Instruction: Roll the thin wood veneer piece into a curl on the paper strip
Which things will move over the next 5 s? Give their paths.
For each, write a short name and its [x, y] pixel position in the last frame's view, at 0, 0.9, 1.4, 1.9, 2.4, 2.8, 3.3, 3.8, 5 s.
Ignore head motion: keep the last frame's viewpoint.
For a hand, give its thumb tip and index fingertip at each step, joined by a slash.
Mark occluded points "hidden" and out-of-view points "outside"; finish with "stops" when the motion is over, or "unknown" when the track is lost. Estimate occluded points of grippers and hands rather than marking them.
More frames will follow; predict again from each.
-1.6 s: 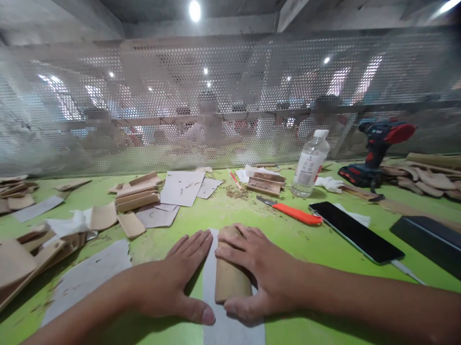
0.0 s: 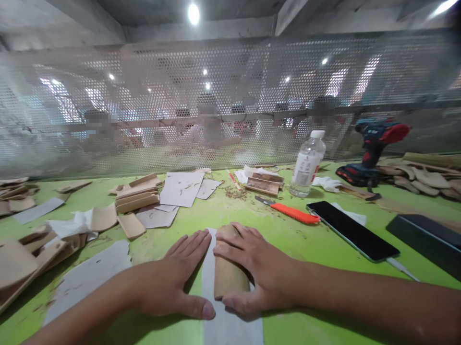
curved wood veneer piece: [231, 263] [230, 266] [232, 253] [231, 264] [233, 250] stops
right hand: [226, 314]/[213, 251] [224, 318]/[211, 254] [225, 298]/[215, 245] [226, 302]/[213, 247] [226, 301]/[214, 247] [225, 298]/[214, 244] [223, 292]/[216, 244] [223, 293]/[215, 242] [224, 307]/[212, 251]

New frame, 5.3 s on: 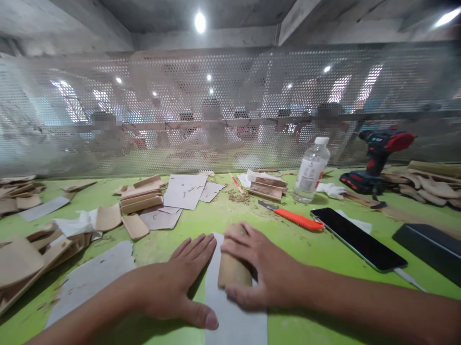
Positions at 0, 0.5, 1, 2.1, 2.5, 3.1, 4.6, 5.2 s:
curved wood veneer piece: [236, 258] [235, 258] [234, 277] [236, 257] [237, 264] [236, 256] stops
left hand: [221, 335]/[213, 242] [221, 334]/[212, 241] [221, 333]/[212, 241] [221, 329]/[214, 240] [221, 329]/[215, 240] [221, 325]/[212, 240] [222, 317]/[210, 239] [224, 315]/[210, 239]
right hand: [228, 314]/[215, 255] [228, 319]/[216, 256] [236, 330]/[213, 255] [234, 322]/[222, 247] [233, 317]/[223, 242] [231, 304]/[223, 239] [232, 306]/[221, 241] [232, 307]/[220, 243]

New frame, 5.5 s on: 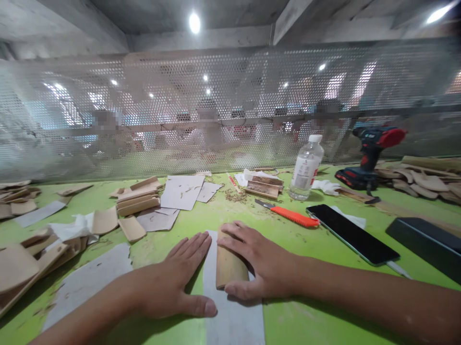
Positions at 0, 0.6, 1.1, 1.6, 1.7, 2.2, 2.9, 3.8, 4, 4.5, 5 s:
curved wood veneer piece: [232, 258] [232, 257] [232, 261] [233, 252] [232, 277] [234, 277] [233, 292] [230, 263] [229, 279] [231, 273] [233, 254]
right hand: [227, 305]/[216, 243] [228, 302]/[217, 242] [229, 307]/[215, 244] [230, 309]/[216, 248] [234, 319]/[214, 253] [243, 340]/[215, 263] outside/[212, 274] [231, 317]/[215, 254] [230, 327]/[212, 256] [241, 336]/[210, 262] [239, 315]/[218, 242]

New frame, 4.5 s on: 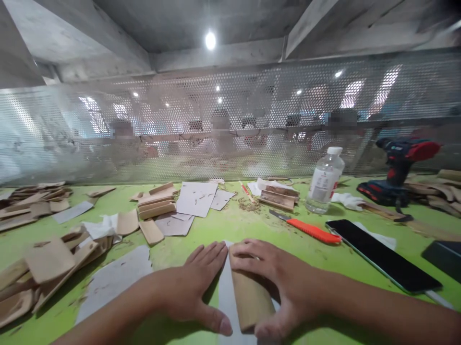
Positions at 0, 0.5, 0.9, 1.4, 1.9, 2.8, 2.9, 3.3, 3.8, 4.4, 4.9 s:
curved wood veneer piece: [250, 285] [251, 265] [252, 266] [250, 292] [252, 269] [256, 270] [252, 303] [254, 279] [251, 302] [255, 292] [256, 278]
right hand: outside/[227, 271] [259, 330]/[234, 251] [254, 325]/[234, 255] outside/[232, 269] [258, 330]/[232, 261] [261, 344]/[235, 276] outside/[234, 283] [255, 336]/[235, 272] outside/[234, 278] [260, 344]/[235, 281] [259, 338]/[233, 277]

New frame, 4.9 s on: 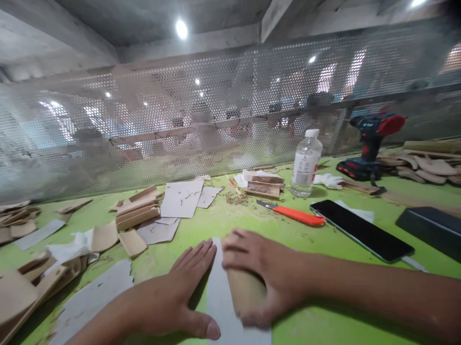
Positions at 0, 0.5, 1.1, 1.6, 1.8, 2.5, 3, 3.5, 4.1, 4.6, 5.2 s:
curved wood veneer piece: [244, 277] [243, 312] [246, 298] [244, 270] [243, 309] [243, 284] [242, 310] [240, 274] [237, 278] [239, 254] [236, 268]
left hand: outside/[211, 248] outside/[217, 248] outside/[211, 249] [223, 344]/[213, 248] outside/[212, 249] outside/[213, 249] [223, 342]/[215, 250] [223, 337]/[213, 247] stops
right hand: [250, 342]/[220, 280] outside/[219, 298] outside/[220, 287] [247, 339]/[220, 274] outside/[218, 292] outside/[218, 280] outside/[217, 293] [260, 339]/[222, 250] [245, 333]/[225, 249] [235, 302]/[231, 236] [237, 327]/[225, 246]

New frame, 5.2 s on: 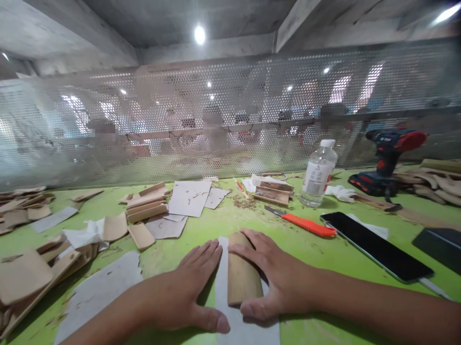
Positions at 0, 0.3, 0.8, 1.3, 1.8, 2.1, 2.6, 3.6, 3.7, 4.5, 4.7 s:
curved wood veneer piece: [244, 269] [244, 269] [244, 269] [244, 269] [244, 269] [244, 268] [244, 268] [244, 267] [244, 267] [246, 275] [245, 295]

